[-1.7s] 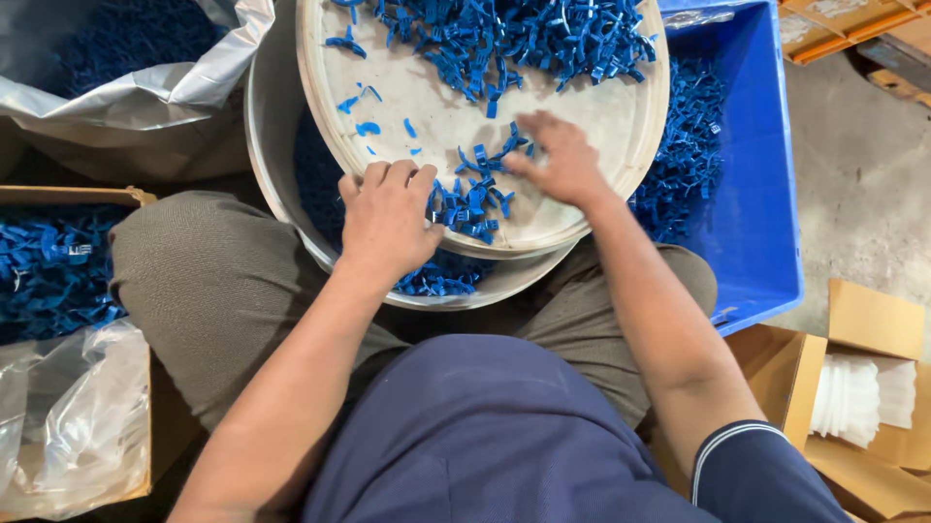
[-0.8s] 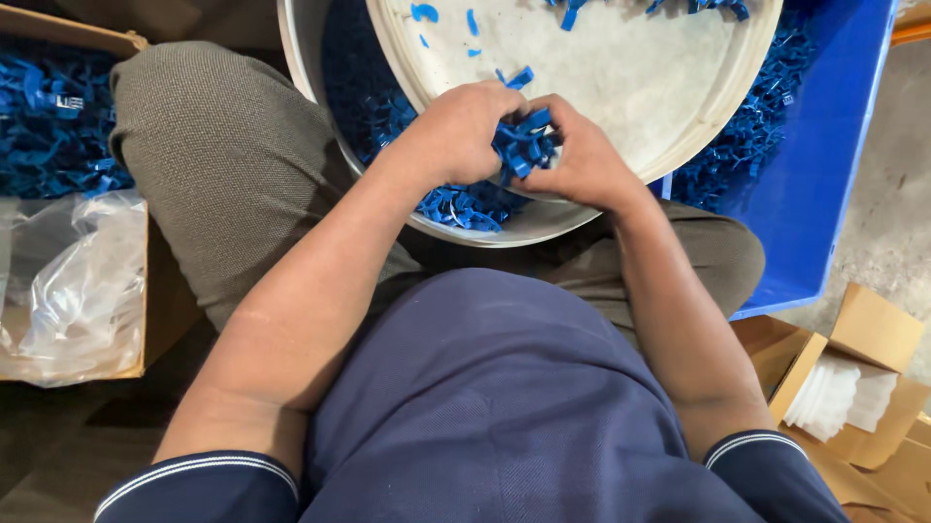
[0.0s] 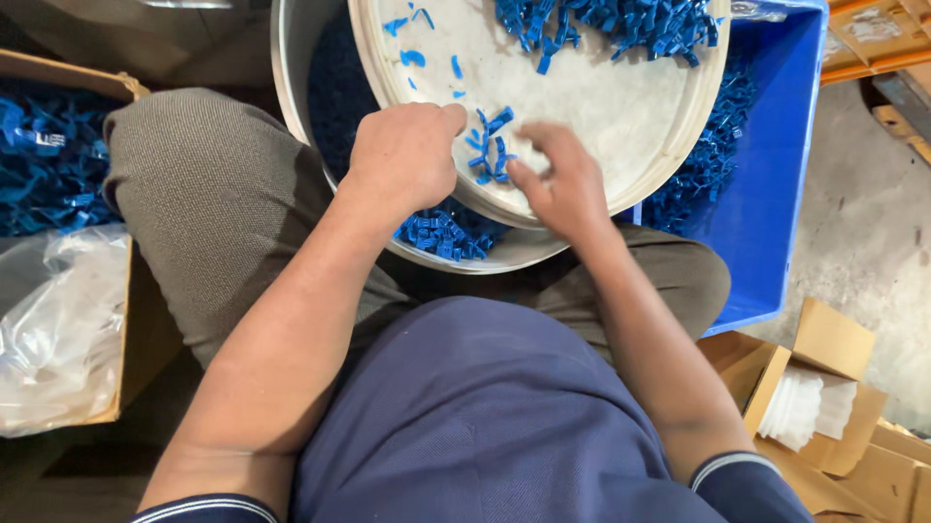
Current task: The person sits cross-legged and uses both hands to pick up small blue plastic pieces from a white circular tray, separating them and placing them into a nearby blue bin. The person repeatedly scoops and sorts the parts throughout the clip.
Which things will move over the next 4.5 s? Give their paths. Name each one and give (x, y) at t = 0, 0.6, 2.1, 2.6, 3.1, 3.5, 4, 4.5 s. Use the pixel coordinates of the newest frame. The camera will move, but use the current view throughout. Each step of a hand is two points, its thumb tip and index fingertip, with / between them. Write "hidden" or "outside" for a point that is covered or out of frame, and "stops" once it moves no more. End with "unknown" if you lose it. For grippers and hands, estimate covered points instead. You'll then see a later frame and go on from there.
small bunch of blue plastic pieces: (490, 148) (513, 168) (399, 174) hidden hidden hidden hidden hidden
handful of blue plastic pieces: hidden hidden hidden outside (544, 119) (542, 117) (541, 109) (554, 113)
left hand: (437, 155)/(446, 140) (446, 142)/(440, 125) outside outside (508, 49)/outside (476, 122)/(499, 80) (520, 134)/(514, 81) (556, 139)/(557, 72)
right hand: (510, 169)/(516, 134) (517, 182)/(516, 158) (397, 229)/(401, 180) (553, 20)/outside (551, 144)/(547, 107) (582, 110)/(578, 76) (576, 98)/(562, 76) (579, 94)/(574, 66)

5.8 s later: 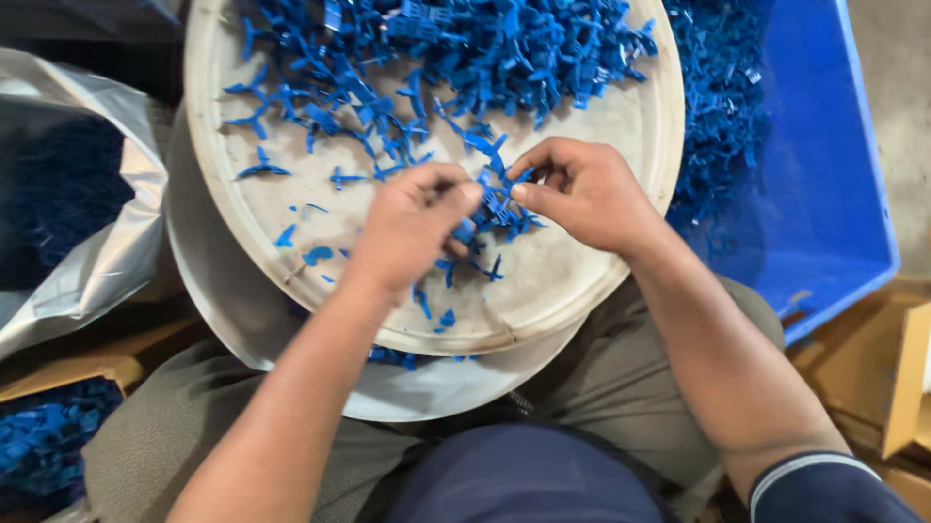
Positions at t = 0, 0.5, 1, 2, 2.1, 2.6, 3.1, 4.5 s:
handful of blue plastic pieces: (487, 212) (485, 183) (457, 210) (443, 201) (446, 199) (448, 185) (477, 194) (428, 197)
left hand: (473, 189)/(476, 186) (487, 212)/(482, 207) (456, 171)/(457, 174) (467, 184)/(458, 187) (471, 187)/(462, 187) (488, 191)/(488, 198) (473, 219)/(460, 219) (475, 187)/(457, 190)
right hand: (515, 197)/(512, 175) (495, 208)/(494, 183) (544, 183)/(526, 150) (514, 203)/(514, 181) (519, 200)/(521, 179) (484, 227)/(487, 174) (533, 183)/(522, 164) (496, 225)/(494, 208)

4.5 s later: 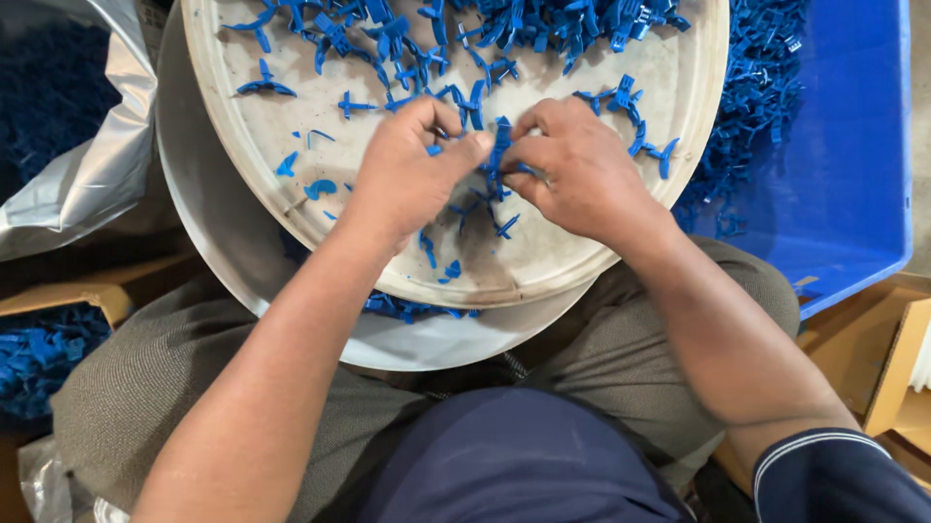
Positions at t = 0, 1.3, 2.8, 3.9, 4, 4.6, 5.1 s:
handful of blue plastic pieces: (439, 148) (455, 164) (417, 172) (425, 153) (432, 158) (459, 205) (407, 163)
left hand: (492, 141)/(471, 143) (501, 164)/(485, 175) (445, 141)/(438, 154) (468, 143)/(459, 145) (473, 143)/(468, 150) (483, 216)/(474, 206) (423, 140)/(426, 127)
right hand: (510, 186)/(510, 166) (546, 143)/(553, 128) (517, 154)/(537, 141) (501, 154)/(509, 140) (498, 162)/(504, 143) (477, 186)/(477, 180) (508, 131)/(513, 95)

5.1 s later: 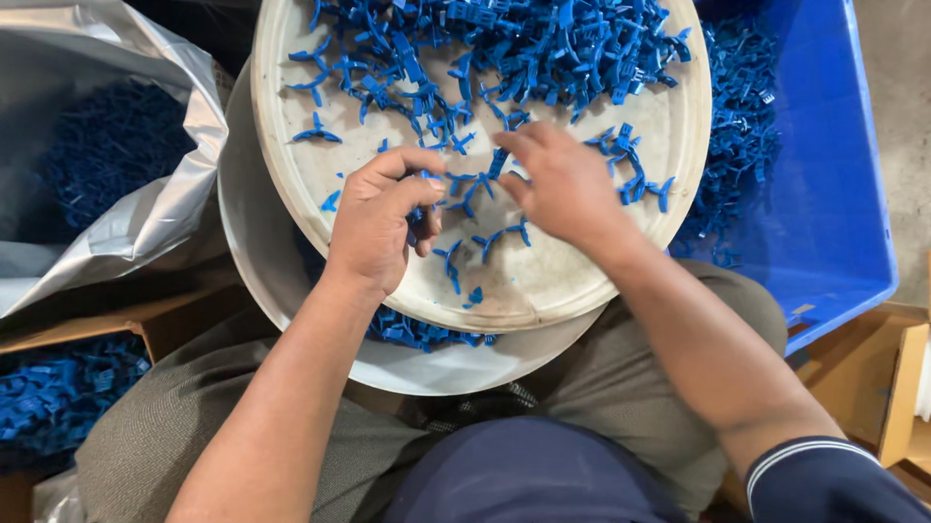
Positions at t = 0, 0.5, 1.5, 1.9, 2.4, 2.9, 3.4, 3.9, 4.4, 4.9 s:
handful of blue plastic pieces: (419, 206) (417, 200) (433, 218) (472, 235) (449, 235) (421, 200) (415, 193) (415, 203) (405, 204) (453, 246)
left hand: (433, 186)/(436, 176) (456, 193)/(443, 187) (464, 221)/(445, 213) (497, 248)/(465, 251) (461, 204)/(470, 208) (453, 190)/(449, 188) (447, 188)/(443, 184) (417, 142)/(427, 163) (421, 169)/(411, 164) (464, 182)/(475, 212)
right hand: (505, 178)/(509, 148) (545, 178)/(542, 158) (492, 186)/(500, 165) (483, 206)/(487, 201) (522, 150)/(527, 114) (507, 215)/(510, 200) (521, 236)/(536, 216) (476, 182)/(486, 162) (470, 183)/(469, 169) (475, 206)/(480, 189)

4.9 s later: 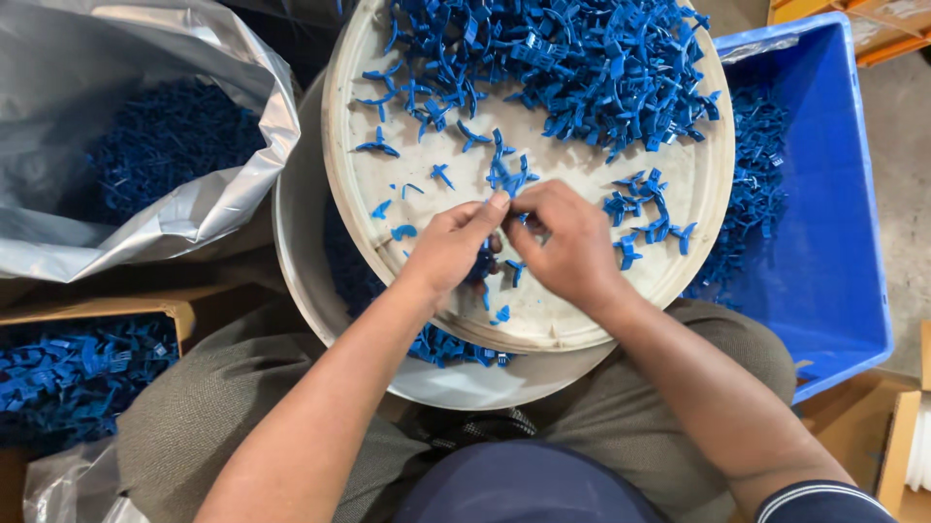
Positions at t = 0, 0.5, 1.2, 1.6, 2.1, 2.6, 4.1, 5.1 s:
handful of blue plastic pieces: (480, 259) (479, 270) (170, 121) hidden hidden hidden hidden hidden
small bunch of blue plastic pieces: hidden hidden hidden hidden (445, 190) (433, 209) (338, 133) (312, 111)
left hand: (498, 200)/(504, 228) (514, 236)/(508, 253) (145, 65)/(169, 88) (419, 156)/(375, 111) (445, 158)/(459, 185) (444, 179)/(451, 182) (330, 84)/(337, 98) (266, 57)/(288, 77)
right hand: (508, 222)/(514, 207) (513, 223)/(503, 214) (571, 192)/(568, 172) (530, 193)/(532, 181) (553, 157)/(548, 142) (529, 166)/(505, 144) (454, 191)/(467, 178) (475, 156)/(474, 129)

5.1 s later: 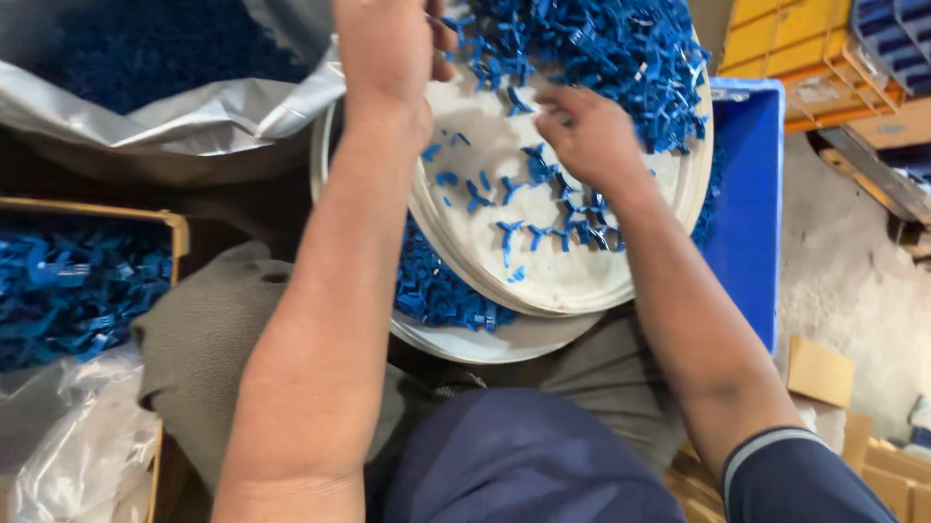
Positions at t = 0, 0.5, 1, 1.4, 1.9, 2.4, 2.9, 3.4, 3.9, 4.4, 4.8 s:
cluster of blue plastic clips: (579, 206) (579, 206) (541, 215) (501, 210) (498, 226) (511, 223) (523, 218) (517, 229) (518, 229) (520, 226) (525, 225)
right hand: (534, 123)/(537, 99) (514, 260)/(521, 246) (628, 191)/(645, 167) (576, 250)/(582, 193) (568, 255)/(585, 187) (587, 289)/(597, 204) (561, 274)/(568, 200) (562, 285)/(559, 224) (550, 293)/(547, 273) (542, 249)/(561, 187) (548, 273)/(546, 208)

